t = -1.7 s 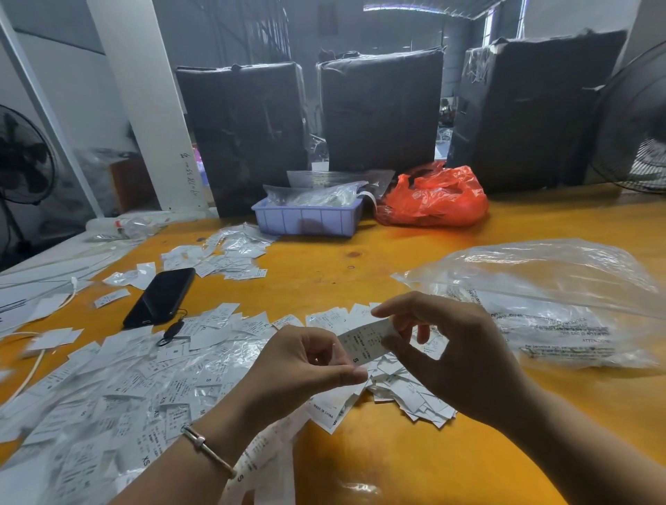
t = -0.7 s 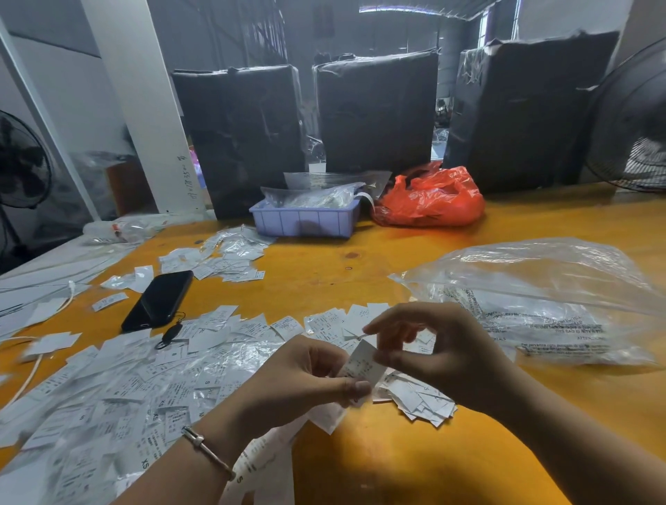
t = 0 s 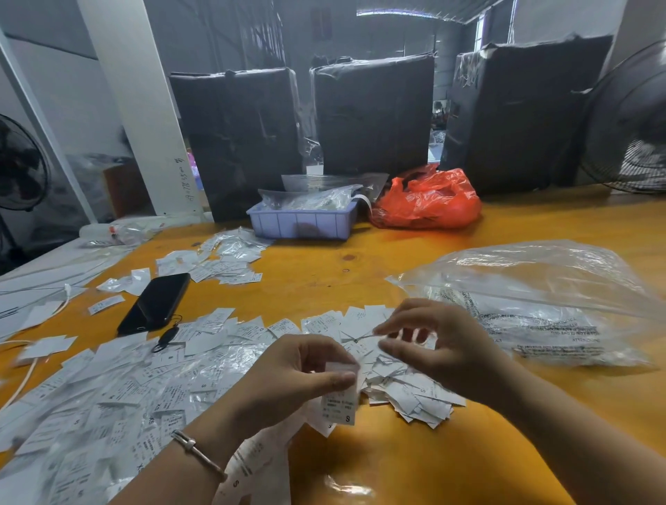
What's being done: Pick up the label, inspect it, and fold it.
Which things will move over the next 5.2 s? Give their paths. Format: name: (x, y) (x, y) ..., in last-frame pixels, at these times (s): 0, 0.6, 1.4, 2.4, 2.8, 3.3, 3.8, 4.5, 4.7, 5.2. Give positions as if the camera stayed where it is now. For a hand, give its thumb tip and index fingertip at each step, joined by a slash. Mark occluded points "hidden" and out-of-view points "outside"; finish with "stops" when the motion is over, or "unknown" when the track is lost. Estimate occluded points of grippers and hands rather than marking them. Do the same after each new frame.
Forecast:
white printed label: hidden hidden hidden hidden (436, 329) (398, 324) (408, 336) (407, 333) (410, 317) (386, 330)
small clear plastic pouch: hidden hidden (442, 303) (340, 344) (344, 346) (332, 358) (336, 367) (342, 354) (342, 353) (336, 352)
left hand: (358, 375)/(358, 375) (246, 359)/(264, 367) (312, 348)/(327, 350) (345, 354)/(332, 363) (341, 356)/(341, 355) (330, 372)/(324, 348) (346, 365)/(336, 362) (343, 356)/(335, 354) (343, 353)/(341, 352) (343, 344)/(335, 343)
right hand: (378, 343)/(372, 336) (505, 314)/(492, 314) (447, 290)/(442, 304) (416, 367)/(426, 352) (420, 338)/(419, 337) (407, 325)/(409, 315) (427, 335)/(425, 327) (413, 324)/(415, 323) (414, 315)/(420, 319) (381, 354)/(367, 349)

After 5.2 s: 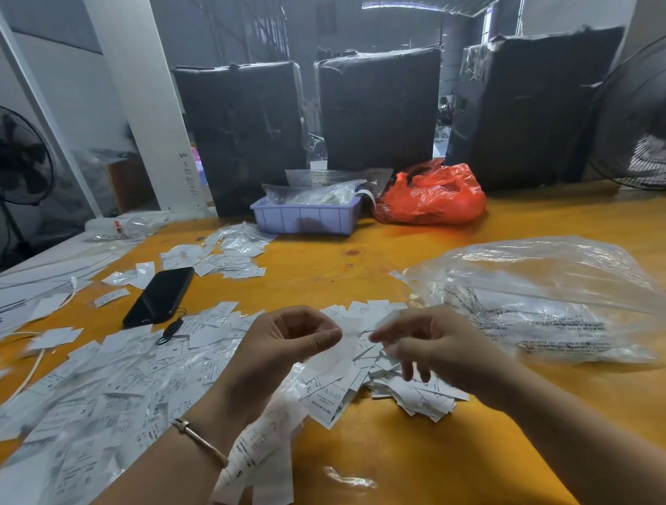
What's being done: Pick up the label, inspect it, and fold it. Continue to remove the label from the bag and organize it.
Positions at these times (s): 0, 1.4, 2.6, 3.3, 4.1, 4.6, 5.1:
white printed label: (389, 324) (408, 304) (396, 313) (395, 323) (375, 338) (357, 351) (324, 360)
small clear plastic pouch: (339, 346) (358, 354) (365, 355) (364, 356) (355, 365) (351, 357) (322, 362)
left hand: (346, 337)/(338, 337) (357, 357)/(348, 354) (367, 365)/(354, 358) (366, 361)/(353, 357) (360, 350)/(360, 358) (355, 343)/(358, 353) (338, 334)/(342, 331)
right hand: (384, 348)/(370, 343) (394, 316)/(401, 260) (380, 315)/(385, 285) (375, 325)/(381, 302) (383, 322)/(376, 301) (374, 331)/(372, 310) (430, 304)/(416, 300)

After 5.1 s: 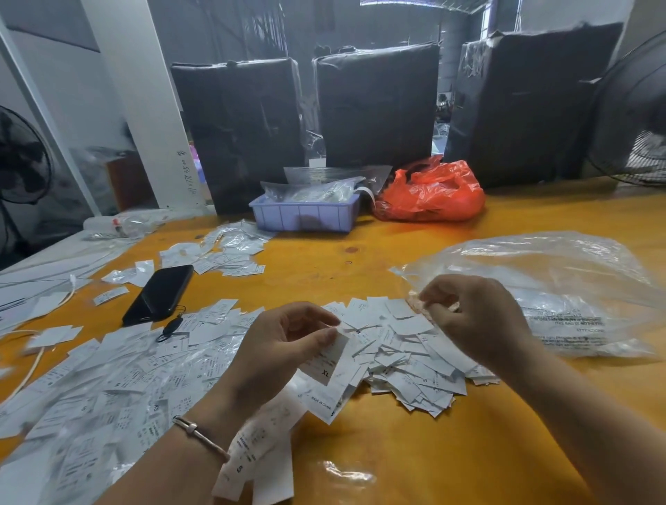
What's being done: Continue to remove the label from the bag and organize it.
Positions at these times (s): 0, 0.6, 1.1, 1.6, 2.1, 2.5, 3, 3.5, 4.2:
white printed label: hidden hidden hidden hidden hidden (392, 313) (386, 304) (402, 292) (386, 303)
small clear plastic pouch: hidden hidden (427, 309) (356, 349) (345, 351) (341, 346) (346, 347) (348, 345) (353, 353)
left hand: (337, 330)/(341, 327) (268, 346)/(289, 354) (317, 332)/(328, 331) (344, 355)/(347, 349) (347, 347)/(339, 347) (353, 351)/(339, 345) (348, 337)/(356, 338) (352, 349)/(349, 343) (352, 344)/(355, 339)
right hand: (429, 300)/(415, 296) (496, 300)/(501, 309) (423, 301)/(429, 316) (400, 314)/(393, 311) (400, 317)/(400, 322) (401, 316)/(396, 307) (388, 318)/(378, 302) (400, 308)/(408, 297) (359, 332)/(368, 305)

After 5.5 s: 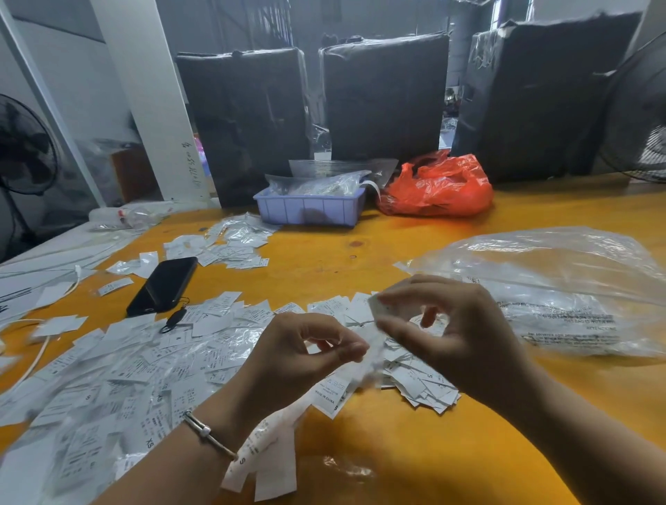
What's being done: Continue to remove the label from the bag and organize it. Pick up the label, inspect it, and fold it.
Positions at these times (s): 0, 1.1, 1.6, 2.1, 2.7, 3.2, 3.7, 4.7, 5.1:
white printed label: (386, 307) (375, 317) (379, 335) (374, 332) (352, 371) hidden hidden hidden hidden
small clear plastic pouch: (364, 356) (370, 355) (368, 359) (363, 353) (350, 371) hidden hidden hidden hidden
small clear plastic pouch: hidden hidden hidden hidden hidden hidden hidden (376, 324) (368, 349)
left hand: (366, 347)/(366, 346) (365, 353)/(363, 340) (365, 346)/(365, 341) (363, 342)/(366, 337) (360, 348)/(358, 340) (308, 327)/(313, 340) (281, 341)/(284, 350) (363, 339)/(361, 297) (362, 353)/(370, 347)
right hand: (372, 315)/(373, 305) (383, 315)/(383, 302) (391, 321)/(383, 323) (384, 319)/(377, 300) (369, 355)/(348, 338) (479, 294)/(462, 277) (505, 296)/(503, 301) (391, 316)/(384, 320) (365, 364)/(375, 349)

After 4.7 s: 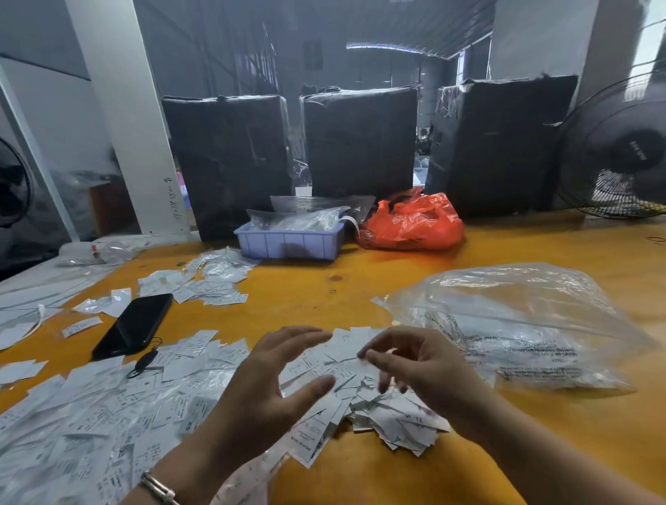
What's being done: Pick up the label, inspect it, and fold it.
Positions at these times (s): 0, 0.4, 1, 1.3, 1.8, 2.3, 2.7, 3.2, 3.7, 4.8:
small clear plastic pouch: (352, 363) (345, 390) (344, 382) (318, 379) (325, 380) (327, 381) (328, 379) (330, 377) (333, 377) (324, 346)
left hand: (339, 380)/(337, 336) (339, 394)/(347, 388) (325, 389)/(336, 392) (323, 381)/(314, 388) (327, 385)/(318, 392) (330, 387)/(321, 392) (331, 387)/(322, 393) (330, 386)/(323, 392) (330, 386)/(325, 392) (305, 349)/(312, 347)
right hand: (367, 354)/(360, 359) (341, 407)/(351, 390) (365, 368)/(349, 324) (367, 384)/(364, 348) (386, 361)/(385, 366) (358, 378)/(350, 336) (360, 371)/(355, 361) (355, 376)/(355, 361) (354, 393)/(354, 332) (361, 349)/(359, 347)

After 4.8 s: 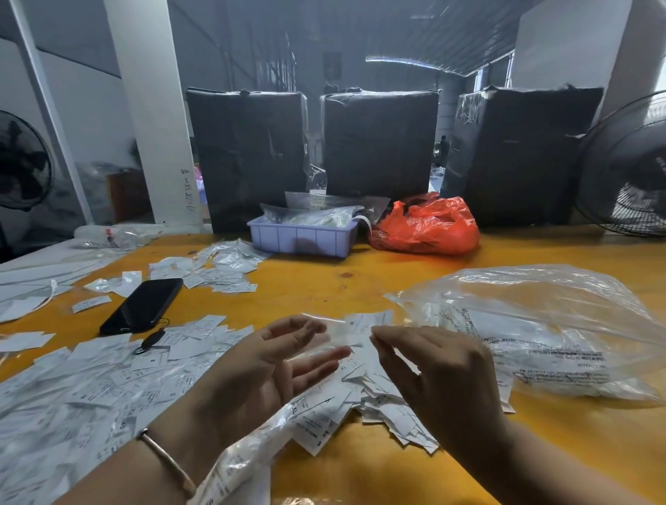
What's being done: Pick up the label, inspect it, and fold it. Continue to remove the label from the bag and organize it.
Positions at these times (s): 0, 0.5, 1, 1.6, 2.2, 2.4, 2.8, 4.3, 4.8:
white printed label: hidden hidden (325, 452) (350, 453) (391, 368) (382, 371) (397, 386) (383, 344) (372, 367)
small clear plastic pouch: (339, 329) (348, 354) (332, 352) (328, 340) (341, 346) (342, 344) (355, 368) (352, 391) (352, 394)
left hand: (320, 330)/(326, 330) (339, 351)/(344, 353) (330, 346)/(330, 353) (334, 350)/(327, 344) (330, 353)/(329, 343) (344, 374)/(351, 362) (358, 394)/(359, 394) (358, 385)/(345, 378) (357, 385)/(353, 383)
right hand: (378, 334)/(375, 333) (364, 351)/(370, 356) (323, 461)/(315, 416) (332, 463)/(331, 441) (383, 361)/(365, 350) (370, 352)/(353, 357) (365, 375)/(369, 377) (375, 350)/(372, 299) (369, 370)/(352, 334)

